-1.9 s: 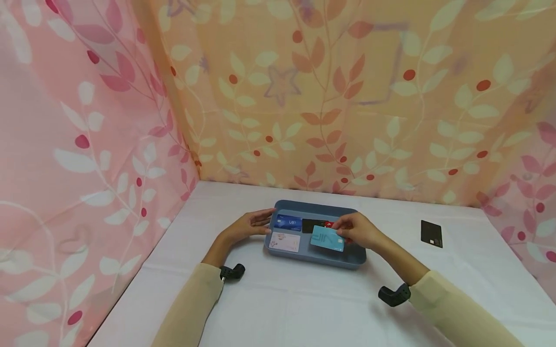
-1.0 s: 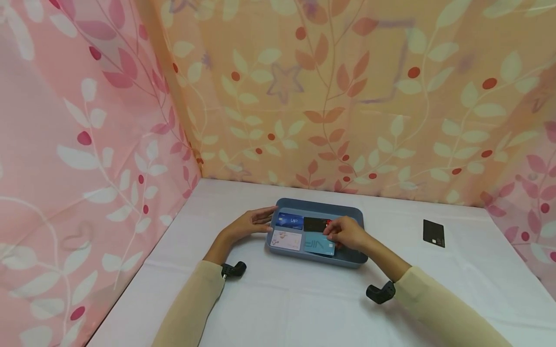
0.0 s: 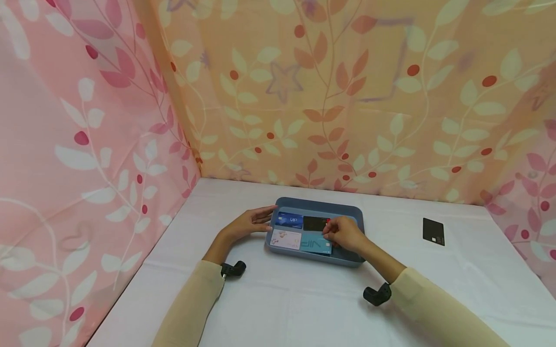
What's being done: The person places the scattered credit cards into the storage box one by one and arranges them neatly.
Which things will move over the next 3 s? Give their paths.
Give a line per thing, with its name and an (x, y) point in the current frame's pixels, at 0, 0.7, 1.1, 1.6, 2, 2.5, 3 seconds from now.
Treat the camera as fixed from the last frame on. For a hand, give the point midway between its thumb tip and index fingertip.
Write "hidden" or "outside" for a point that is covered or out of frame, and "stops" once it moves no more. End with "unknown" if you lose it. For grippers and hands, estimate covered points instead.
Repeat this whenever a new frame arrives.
right hand: (323, 237) (324, 238) (330, 232) (354, 216) (378, 210) (408, 210) (424, 218)

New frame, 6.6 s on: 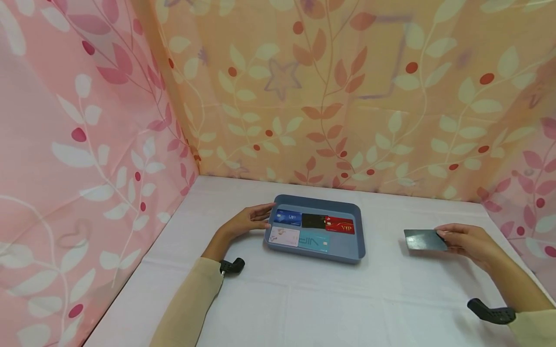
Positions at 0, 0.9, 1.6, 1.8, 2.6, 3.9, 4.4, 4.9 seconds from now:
black chip card: (426, 240) (399, 237) (380, 232) (373, 230) (352, 229) (336, 244) stops
right hand: (437, 234) (410, 231) (391, 230) (387, 229) (363, 226) (347, 237) stops

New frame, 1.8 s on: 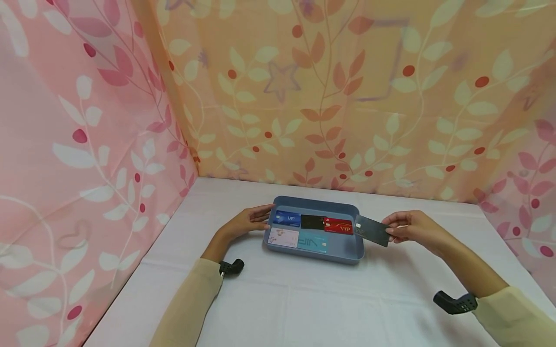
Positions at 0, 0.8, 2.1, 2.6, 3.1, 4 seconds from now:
black chip card: (372, 230) (350, 229) (335, 244) (336, 245) (337, 246) hidden
right hand: (385, 229) (361, 226) (346, 238) stops

